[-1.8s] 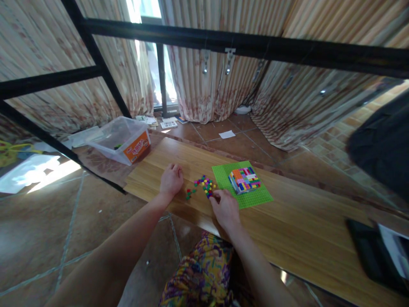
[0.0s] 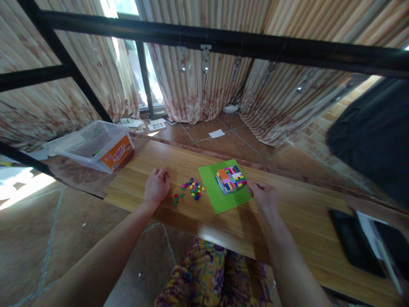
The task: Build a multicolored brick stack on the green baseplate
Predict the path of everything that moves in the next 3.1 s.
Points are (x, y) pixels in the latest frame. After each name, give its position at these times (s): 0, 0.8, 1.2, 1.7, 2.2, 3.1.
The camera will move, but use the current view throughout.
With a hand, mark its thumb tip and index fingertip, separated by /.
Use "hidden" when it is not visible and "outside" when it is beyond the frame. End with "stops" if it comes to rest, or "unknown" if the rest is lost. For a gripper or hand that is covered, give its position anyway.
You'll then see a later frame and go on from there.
green baseplate with multicolored brick stack: (228, 183) (228, 183) (228, 186) (242, 194) (245, 200) (236, 198)
pile of small colored bricks: (191, 189) (191, 189) (192, 188) (195, 190) (186, 189) (169, 187)
left hand: (166, 175)/(169, 176) (165, 173)/(168, 175) (198, 196)/(190, 177) (203, 193)/(199, 177) (195, 185)/(197, 187) (200, 230)/(199, 211)
right hand: (248, 181)/(245, 183) (253, 179)/(244, 181) (220, 193)/(237, 172) (236, 195)/(246, 179) (239, 200)/(251, 184) (263, 246)/(280, 228)

